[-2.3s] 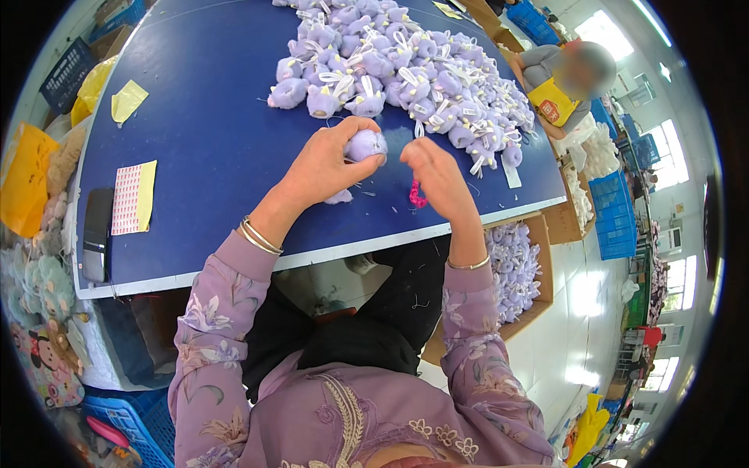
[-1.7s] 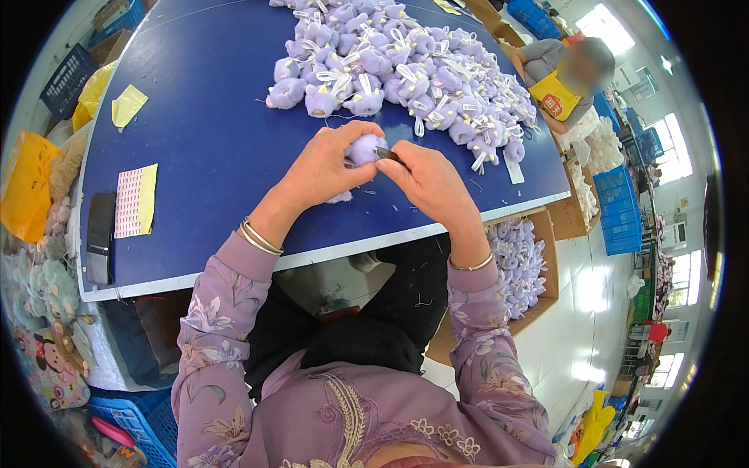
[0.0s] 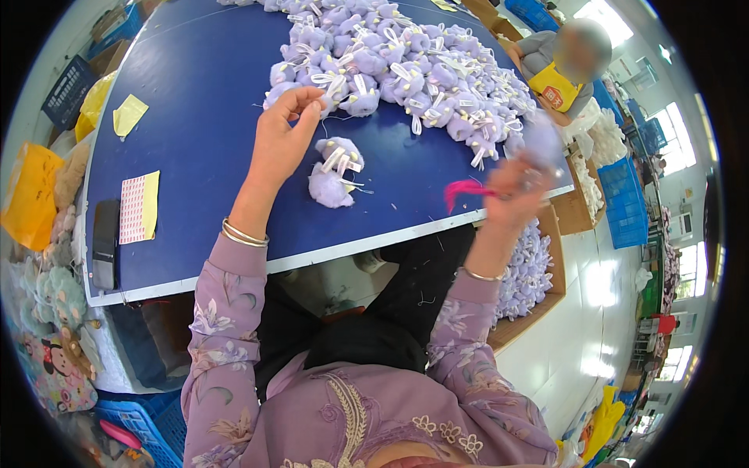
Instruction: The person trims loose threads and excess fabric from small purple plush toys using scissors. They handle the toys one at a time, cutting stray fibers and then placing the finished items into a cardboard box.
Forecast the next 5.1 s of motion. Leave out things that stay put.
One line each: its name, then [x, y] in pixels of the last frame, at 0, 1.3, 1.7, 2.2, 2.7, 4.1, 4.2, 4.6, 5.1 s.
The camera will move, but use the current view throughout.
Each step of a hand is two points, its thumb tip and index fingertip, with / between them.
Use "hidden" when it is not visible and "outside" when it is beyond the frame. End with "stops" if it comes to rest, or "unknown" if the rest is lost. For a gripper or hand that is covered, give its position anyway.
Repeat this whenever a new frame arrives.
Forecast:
thread snips with pink cord: [527, 181] [413, 134] [409, 123] [375, 145] [439, 151] [401, 143] [392, 145] [395, 131] [365, 113]
small purple plush toy: [339, 154] [364, 140] [357, 150] [343, 142] [342, 134] [351, 141] [350, 141] [345, 140] [325, 130]
left hand: [321, 110]/[325, 99] [365, 135]/[365, 144] [358, 133]/[365, 137] [347, 119]/[351, 134] [338, 115]/[353, 126] [345, 121]/[354, 142] [345, 121]/[353, 142] [338, 119]/[346, 140] [313, 110]/[331, 126]
right hand: [539, 172]/[515, 153] [396, 135]/[390, 143] [391, 124]/[385, 124] [353, 140]/[361, 133] [439, 128]/[424, 146] [375, 148]/[382, 146] [362, 147]/[373, 142] [376, 129]/[373, 135] [347, 114]/[346, 116]

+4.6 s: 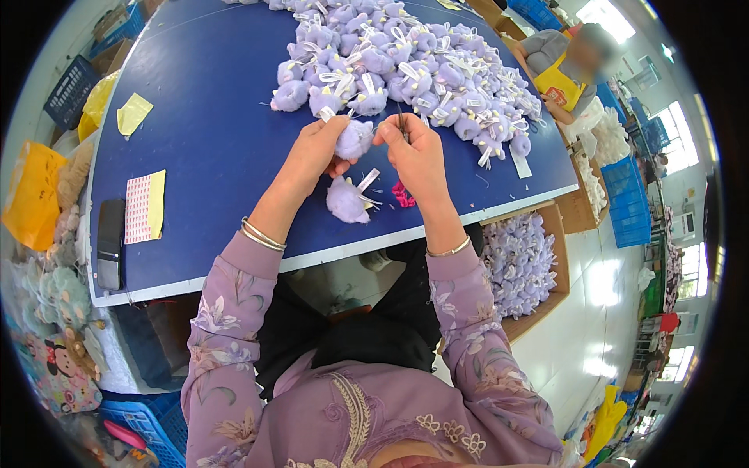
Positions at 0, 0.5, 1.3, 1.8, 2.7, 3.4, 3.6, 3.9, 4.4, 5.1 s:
thread snips with pink cord: [404, 130] [373, 112] [371, 111] [369, 108] [359, 117] [363, 128] [362, 130] [368, 126] [359, 135] [423, 73]
small purple plush toy: [353, 138] [333, 129] [336, 120] [345, 138] [346, 133] [342, 134] [343, 136] [340, 132] [343, 132] hidden
small purple plush toy: [346, 200] [346, 200] [346, 200] [346, 200] [346, 200] [346, 200] [346, 200] [346, 200] [346, 200] [356, 159]
left hand: [346, 117]/[354, 138] [321, 109]/[338, 125] [317, 109]/[322, 110] [354, 132]/[348, 125] [336, 115]/[336, 124] [338, 117]/[336, 125] [338, 118]/[336, 126] [330, 112]/[333, 122] [322, 103]/[330, 121] [352, 174]/[358, 141]
right hand: [385, 128]/[381, 134] [355, 112]/[354, 114] [356, 115]/[358, 121] [355, 112]/[353, 123] [360, 125]/[363, 119] [352, 133]/[359, 130] [351, 135]/[359, 131] [350, 131]/[359, 119] [344, 142]/[354, 134] [413, 67]/[387, 79]

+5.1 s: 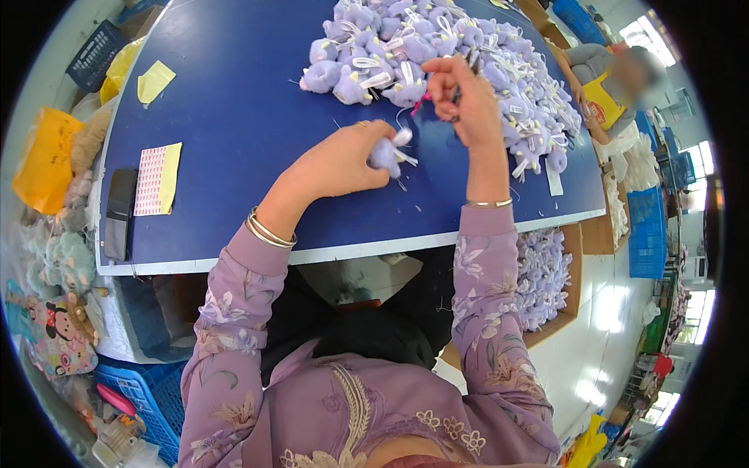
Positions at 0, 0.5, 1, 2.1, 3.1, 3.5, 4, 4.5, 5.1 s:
thread snips with pink cord: [467, 70] [412, 103] [418, 94] [409, 93] [418, 72] [390, 99] [394, 92] [383, 101] [398, 89]
small purple plush toy: [385, 154] [378, 98] [371, 104] [361, 97] hidden hidden hidden hidden hidden
small purple plush toy: [320, 77] [320, 77] [320, 77] [320, 77] [327, 74] [343, 148] stops
left hand: [379, 168]/[389, 133] [372, 114]/[390, 108] [371, 111]/[377, 102] [359, 98]/[368, 108] [366, 113]/[354, 79] [364, 119]/[348, 90] [360, 105]/[356, 74] [354, 98]/[352, 86] [358, 94]/[365, 77]
right hand: [457, 63]/[427, 72] [393, 116]/[385, 102] [397, 96]/[392, 106] [396, 94]/[394, 108] [403, 72]/[397, 84] [370, 106]/[370, 100] [376, 96]/[377, 105] [368, 109]/[369, 117] [381, 92]/[377, 101]

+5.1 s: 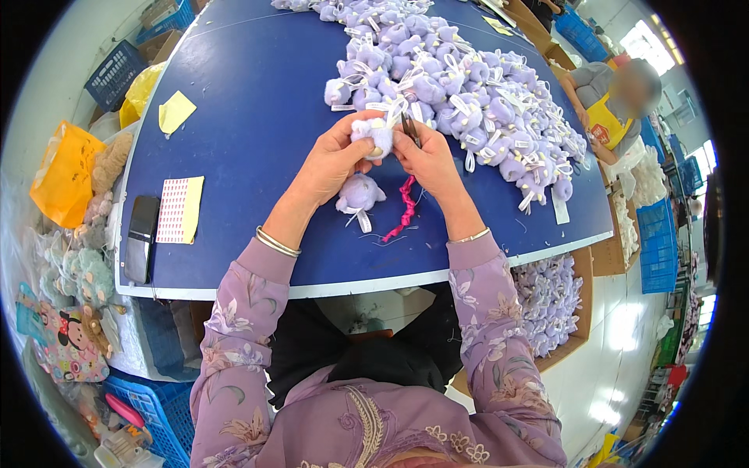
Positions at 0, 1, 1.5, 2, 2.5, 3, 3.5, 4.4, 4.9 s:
thread snips with pink cord: [411, 131] [409, 130] [406, 129] [409, 127] [416, 128] [409, 132] [418, 128] [409, 133] [551, 158]
small purple plush toy: [372, 137] [382, 130] [379, 133] [377, 131] [381, 146] [377, 138] [384, 133] [376, 136] [640, 194]
left hand: [373, 137]/[380, 119] [369, 128]/[365, 127] [357, 123]/[359, 125] [353, 123]/[357, 124] [380, 159]/[385, 131] [380, 150]/[376, 121] [365, 131]/[366, 131] [370, 137]/[374, 125] [361, 202]/[367, 164]
right hand: [394, 134]/[391, 142] [392, 141]/[394, 133] [391, 142]/[394, 142] [397, 137]/[397, 144] [403, 139]/[398, 144] [393, 142]/[391, 141] [398, 142]/[393, 135] [391, 138]/[390, 146] [564, 140]/[536, 133]

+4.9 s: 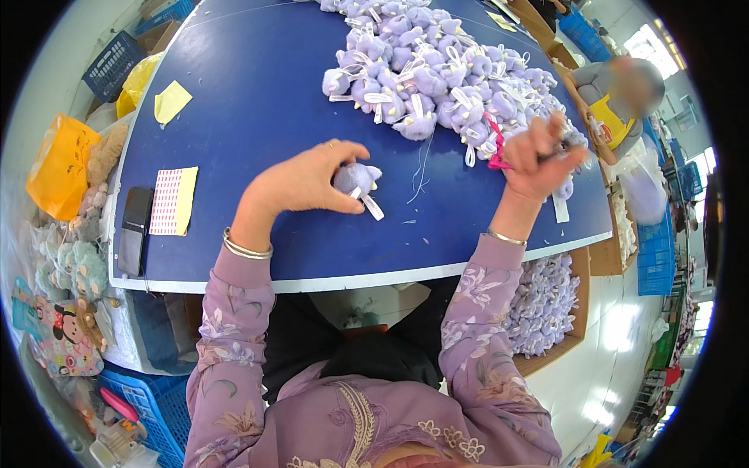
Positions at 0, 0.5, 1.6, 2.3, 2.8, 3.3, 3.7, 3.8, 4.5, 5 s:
thread snips with pink cord: [552, 152] [409, 134] [402, 131] [398, 132] [505, 113] [445, 116] [405, 136] [403, 137] [422, 133] [446, 124]
small purple plush toy: [355, 180] [365, 142] [366, 149] [376, 135] [597, 256] hidden hidden hidden hidden hidden
small purple plush toy: [387, 106] [387, 106] [387, 106] [387, 106] [376, 116] [365, 124] [374, 139] [376, 140] [396, 130] [578, 302]
small purple plush toy: [365, 92] [365, 92] [365, 92] [365, 92] [365, 92] [365, 92] [365, 92] [365, 92] [357, 157] [351, 152]
left hand: [355, 195]/[362, 156] [366, 149]/[363, 133] [355, 122]/[373, 145] [368, 128]/[375, 126] [407, 136]/[402, 103] [374, 134]/[370, 122] [360, 126]/[377, 137] [363, 128]/[378, 135] [360, 124]/[369, 126] [330, 105]/[364, 120]
right hand: [565, 134]/[537, 127] [389, 141]/[384, 134] [381, 139]/[386, 147] [375, 140]/[377, 135] [494, 102]/[478, 106] [431, 112]/[420, 123] [381, 144]/[379, 142] [384, 146]/[380, 143] [414, 135]/[412, 145] [422, 128]/[415, 125]

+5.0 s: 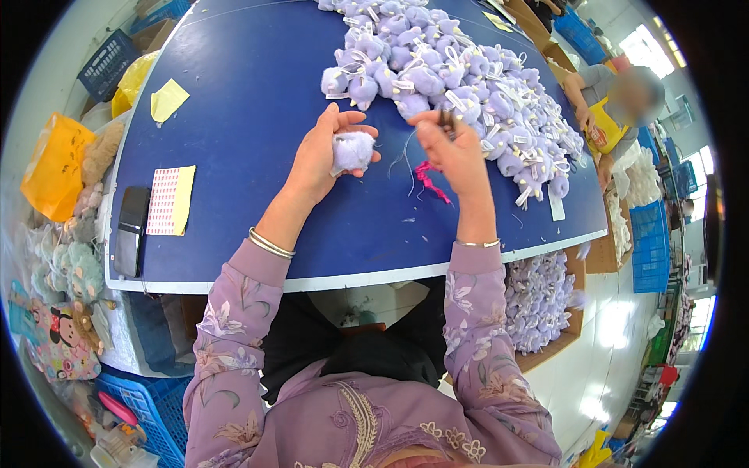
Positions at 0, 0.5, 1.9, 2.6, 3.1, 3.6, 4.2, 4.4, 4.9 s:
thread snips with pink cord: [447, 124] [395, 154] [396, 140] [412, 137] [537, 137] [453, 112] [502, 111] [518, 118] [512, 118]
small purple plush toy: [352, 151] [361, 148] [375, 132] [380, 134] [649, 241] hidden hidden hidden hidden
loose white thread: [392, 157] [392, 157] [392, 157] [392, 157] [392, 157] [392, 157] [253, 110] hidden hidden
left hand: [332, 104]/[366, 119] [343, 117]/[366, 124] [369, 141]/[363, 122] [376, 138]/[376, 131] [373, 98]/[352, 56] [394, 98]/[387, 66] [249, 135]/[235, 103] [257, 68]/[247, 52] [418, 115]/[413, 84]
right hand: [423, 128]/[416, 125] [375, 167]/[375, 148] [378, 148]/[375, 141] [387, 141]/[384, 144] [562, 122]/[531, 95] [443, 105]/[429, 114] [493, 102]/[476, 105] [507, 106]/[490, 107] [502, 107]/[484, 110]

